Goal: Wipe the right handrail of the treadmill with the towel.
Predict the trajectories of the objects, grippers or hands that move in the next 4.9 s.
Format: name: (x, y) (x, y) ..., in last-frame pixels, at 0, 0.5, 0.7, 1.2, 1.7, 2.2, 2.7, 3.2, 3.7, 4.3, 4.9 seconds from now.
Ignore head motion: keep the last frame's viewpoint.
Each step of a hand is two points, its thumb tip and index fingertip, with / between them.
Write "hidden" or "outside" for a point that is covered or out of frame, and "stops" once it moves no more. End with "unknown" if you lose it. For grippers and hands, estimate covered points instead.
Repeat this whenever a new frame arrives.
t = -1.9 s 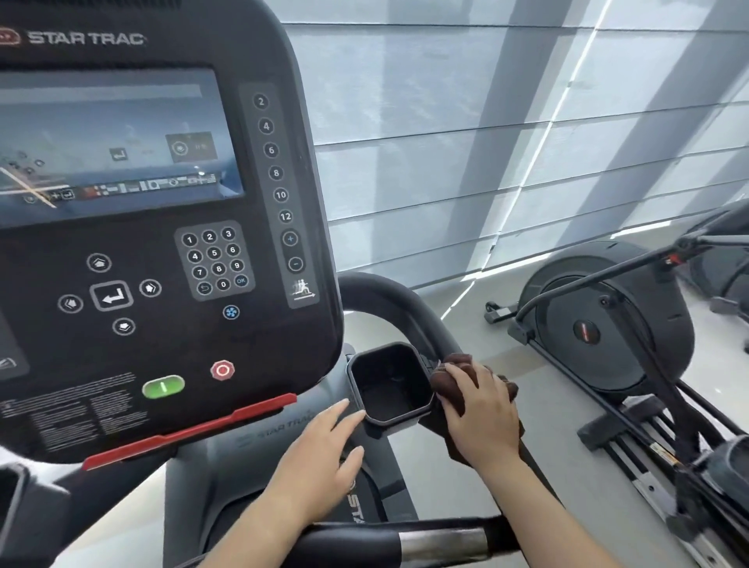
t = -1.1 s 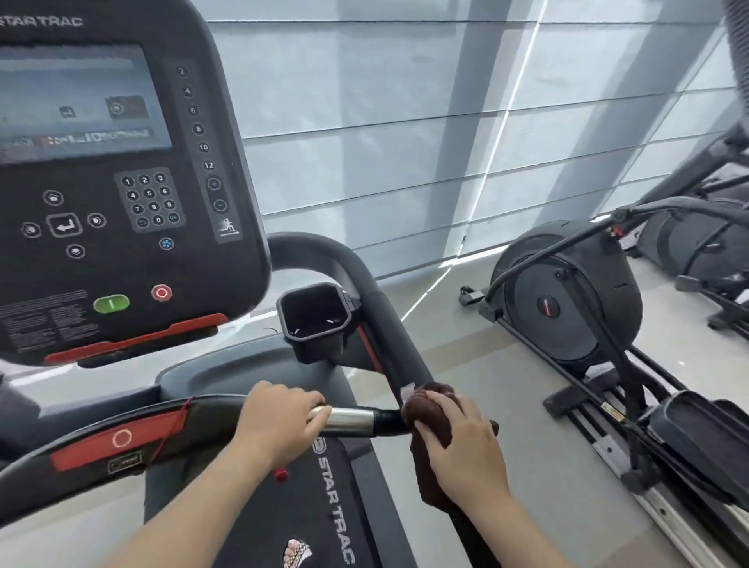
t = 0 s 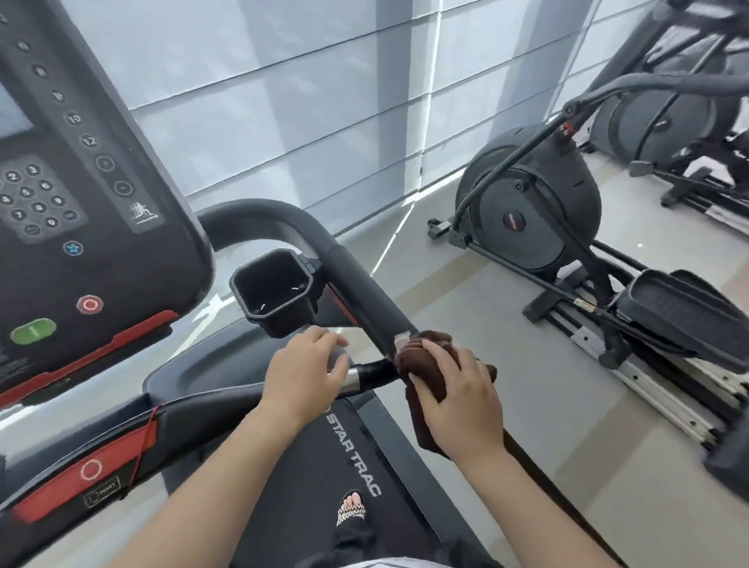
dark brown towel: (433, 382) (489, 426) (474, 412) outside outside outside (533, 484) outside outside outside outside
left hand: (342, 352)/(346, 342) (442, 349)/(440, 360) (441, 350)/(437, 361) (546, 453)/(520, 454) (541, 446)/(521, 453) (542, 448)/(508, 451) (507, 402)/(479, 408) (502, 402)/(473, 403) (615, 548)/(584, 532) (619, 552)/(587, 541) outside
right hand: (413, 379)/(423, 347) (474, 405)/(503, 387) (463, 396)/(493, 379) (626, 532)/(648, 529) outside (601, 561)/(635, 558) (515, 460)/(544, 458) outside outside outside outside

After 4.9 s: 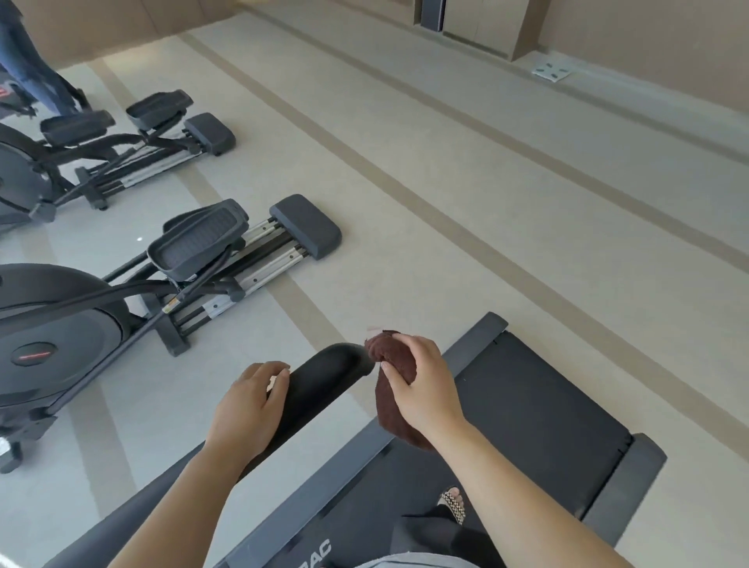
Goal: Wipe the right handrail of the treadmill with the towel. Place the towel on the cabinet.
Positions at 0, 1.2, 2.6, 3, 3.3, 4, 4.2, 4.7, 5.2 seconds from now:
dark brown towel: (398, 386) (712, 245) (656, 81) (614, 36) (560, 19) outside outside outside outside
left hand: (280, 371)/(291, 370) (671, 200)/(661, 209) (639, 60)/(635, 63) (603, 18)/(599, 21) (546, 7)/(541, 12) outside outside outside outside
right hand: (386, 362)/(392, 337) (709, 221)/(716, 211) (653, 69)/(658, 63) (613, 26)/(616, 22) (554, 12)/(553, 8) outside outside outside outside

